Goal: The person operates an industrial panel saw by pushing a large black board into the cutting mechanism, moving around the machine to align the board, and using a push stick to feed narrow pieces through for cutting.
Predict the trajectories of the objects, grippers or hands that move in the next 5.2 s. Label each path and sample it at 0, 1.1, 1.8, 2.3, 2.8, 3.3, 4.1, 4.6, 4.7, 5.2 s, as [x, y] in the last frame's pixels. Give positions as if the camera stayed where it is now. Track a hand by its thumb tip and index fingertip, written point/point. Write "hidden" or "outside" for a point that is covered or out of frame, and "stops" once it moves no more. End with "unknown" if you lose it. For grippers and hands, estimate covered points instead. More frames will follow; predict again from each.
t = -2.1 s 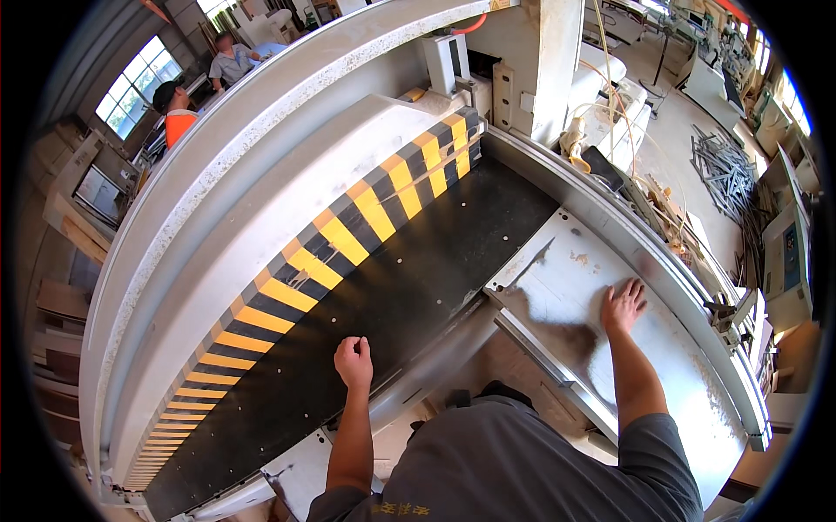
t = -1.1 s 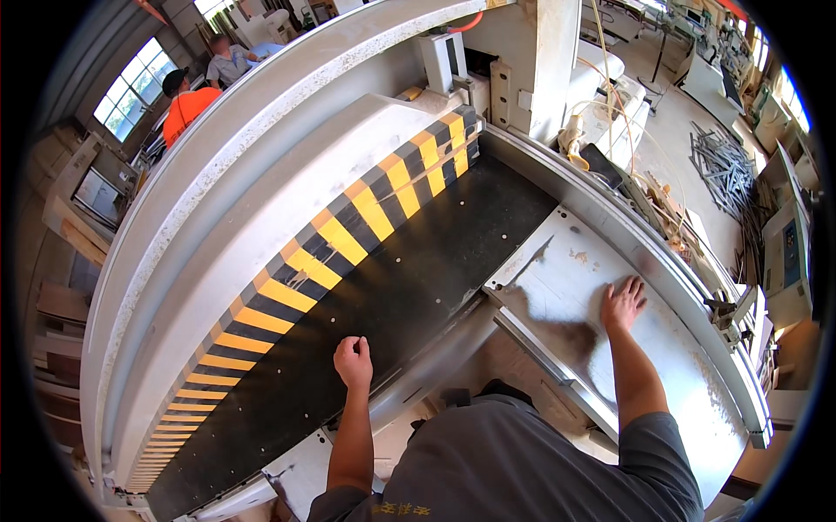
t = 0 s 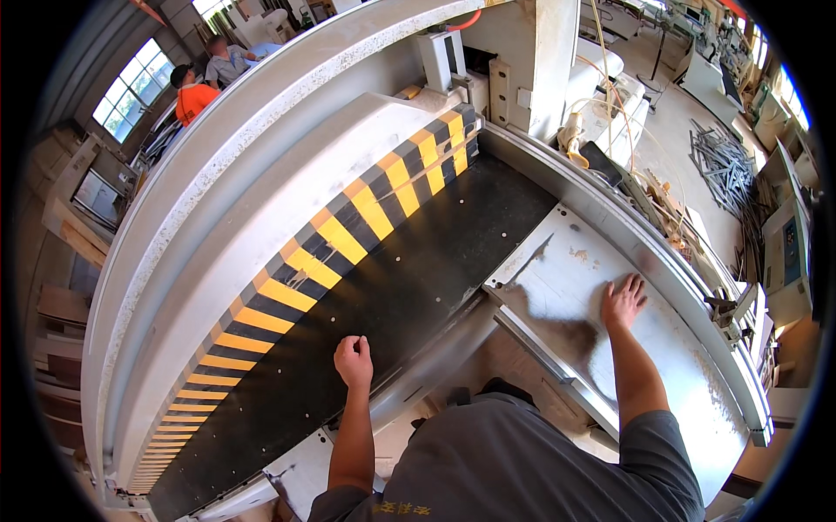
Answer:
narrow black board strip with pale edge: hidden hidden hidden hidden hidden [410, 225] [431, 272] [530, 307] [559, 316] [744, 125]
left hand: [364, 337]/[361, 342] [364, 337]/[362, 342] [372, 339]/[364, 336] [385, 299]/[378, 297] [391, 266]/[380, 249] [388, 254]/[365, 245] [407, 351]/[387, 326] [451, 428]/[441, 398] [449, 420]/[431, 390] [334, 458]/[321, 460]
right hand: [613, 285]/[635, 274] [613, 285]/[635, 274] [613, 285]/[635, 274] [613, 286]/[635, 276] [613, 287]/[635, 276] [612, 288]/[634, 278] [611, 288]/[631, 277] [469, 406]/[454, 390] [494, 397]/[484, 382] [713, 206]/[715, 200]

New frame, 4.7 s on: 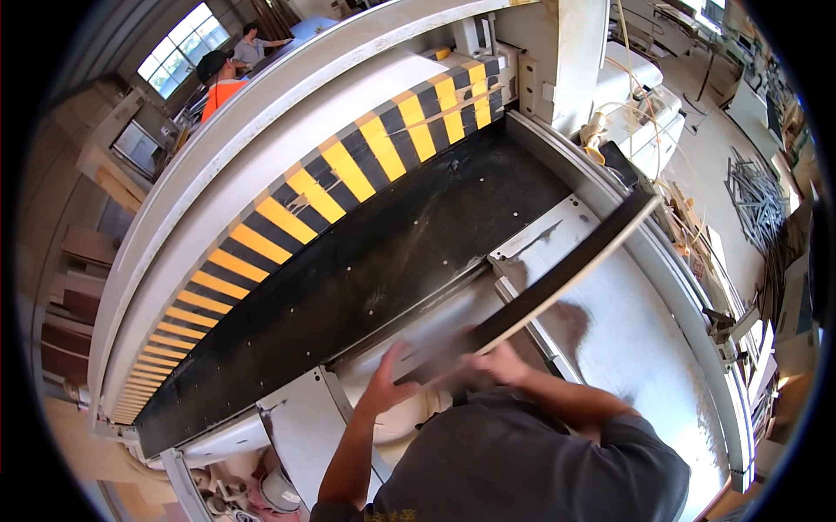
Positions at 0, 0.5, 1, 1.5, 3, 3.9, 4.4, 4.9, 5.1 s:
narrow black board strip with pale edge: [549, 287] [766, 135] hidden hidden hidden hidden hidden hidden hidden
left hand: [414, 378]/[403, 343] [298, 408]/[286, 407] [313, 387]/[296, 387] [302, 387]/[287, 388] [292, 373]/[279, 370] [298, 380]/[284, 377] [306, 386]/[289, 384] stops
right hand: [464, 357]/[457, 341] [729, 215]/[732, 210] [615, 292]/[634, 278] [608, 287]/[628, 274] [706, 441]/[708, 465] [653, 354]/[675, 345] [637, 321]/[657, 306] stops

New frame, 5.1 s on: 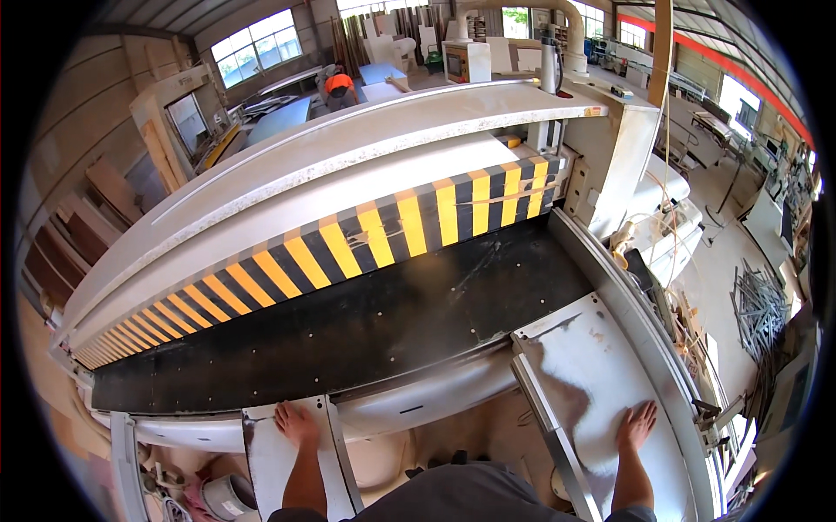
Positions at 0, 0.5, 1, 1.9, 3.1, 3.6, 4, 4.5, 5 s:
left hand: [302, 408]/[284, 401] [307, 414]/[290, 403] [353, 479]/[335, 462] outside unknown
right hand: [632, 411]/[652, 401] [632, 409]/[652, 399] [625, 405]/[647, 394] [637, 520]/[654, 502] outside outside outside outside outside

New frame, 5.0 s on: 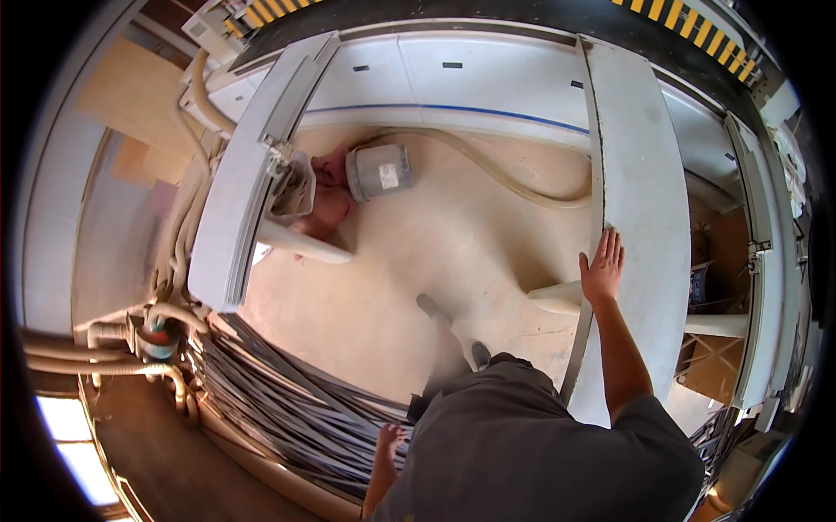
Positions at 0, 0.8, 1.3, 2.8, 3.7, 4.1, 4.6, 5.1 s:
left hand: [395, 423]/[403, 421] [379, 231]/[381, 236] [392, 198]/[390, 200] [441, 123]/[442, 126] [446, 45]/[439, 32] [461, 34]/[456, 29] [462, 31]/[456, 32] [469, 33]/[464, 35]
right hand: [586, 254]/[610, 229] [621, 207]/[649, 210] [586, 94]/[610, 94] [668, 142]/[686, 159] [677, 132]/[678, 152] stops

